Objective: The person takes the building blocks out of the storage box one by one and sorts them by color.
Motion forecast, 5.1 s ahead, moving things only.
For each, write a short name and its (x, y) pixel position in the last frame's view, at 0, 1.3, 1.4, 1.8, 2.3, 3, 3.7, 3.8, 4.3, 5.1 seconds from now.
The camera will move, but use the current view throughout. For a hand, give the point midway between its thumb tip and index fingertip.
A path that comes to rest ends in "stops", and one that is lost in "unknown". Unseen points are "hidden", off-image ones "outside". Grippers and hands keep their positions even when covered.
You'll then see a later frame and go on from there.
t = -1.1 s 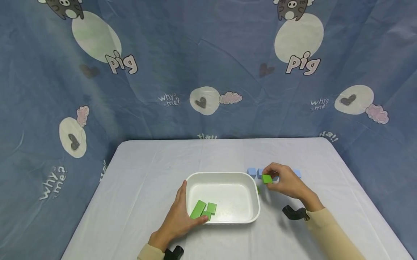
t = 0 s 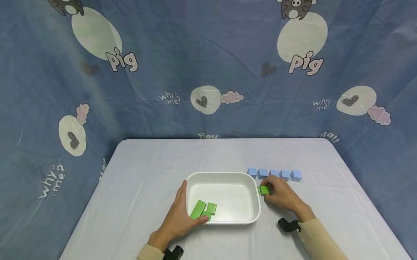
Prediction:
small green cube block: (212, 208) (212, 208) (212, 208) (212, 208) (212, 208) (212, 208) (212, 208) (211, 207) (212, 208) (210, 194)
right hand: (257, 191) (239, 172) (235, 171) (226, 171) (216, 175) (203, 189) (203, 201) (204, 202) (209, 206) (205, 194)

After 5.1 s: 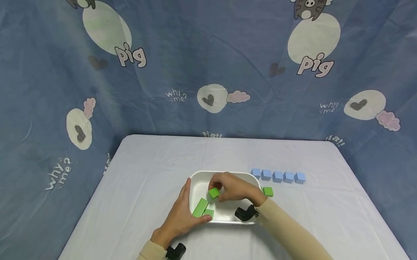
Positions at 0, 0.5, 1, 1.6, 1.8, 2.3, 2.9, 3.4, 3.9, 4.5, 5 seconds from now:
small green cube block: (214, 193) (223, 180) (239, 171) (262, 167) (270, 166) (281, 171) (287, 178) (286, 186) (282, 192) stops
right hand: (209, 193) (217, 181) (233, 172) (254, 168) (262, 167) (273, 172) (280, 178) (278, 186) (275, 192) (274, 190) (277, 170)

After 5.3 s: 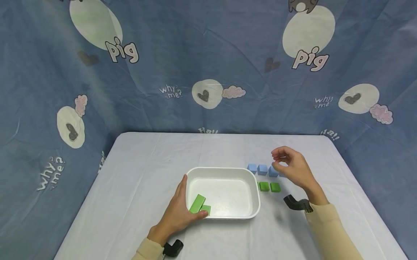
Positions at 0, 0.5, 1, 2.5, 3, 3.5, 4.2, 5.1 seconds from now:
right hand: (266, 158) (253, 151) (237, 151) (223, 165) (222, 168) (221, 173) (224, 169) (226, 165)

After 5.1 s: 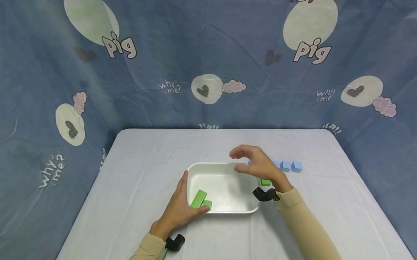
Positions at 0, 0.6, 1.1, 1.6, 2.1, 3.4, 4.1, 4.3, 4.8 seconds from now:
long green rectangular block: (199, 199) (199, 199) (199, 199) (199, 199) (198, 199) (208, 180) (226, 168) (235, 165) (259, 162)
right hand: (227, 161) (214, 172) (204, 179) (195, 188) (195, 195) (203, 179) (222, 168) (229, 165) (252, 163)

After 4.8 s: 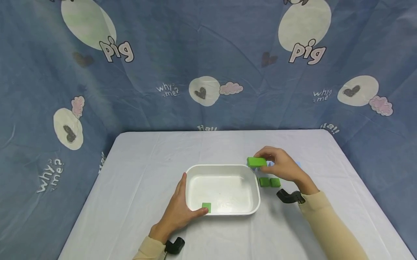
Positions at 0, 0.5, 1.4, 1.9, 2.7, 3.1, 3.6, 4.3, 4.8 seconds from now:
long green rectangular block: (257, 162) (278, 162) (295, 170) (293, 178) (292, 182) stops
right hand: (250, 164) (272, 163) (289, 171) (287, 179) (286, 182) (285, 183) (290, 172) (269, 160) (253, 158)

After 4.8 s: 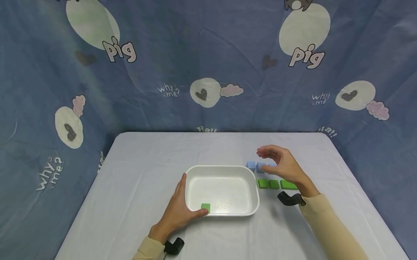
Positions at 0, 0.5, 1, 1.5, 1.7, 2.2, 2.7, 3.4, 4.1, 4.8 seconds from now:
right hand: (253, 159) (234, 158) (223, 161) (216, 164) (213, 167) (206, 171) (201, 176) (199, 182) (198, 197) (200, 207)

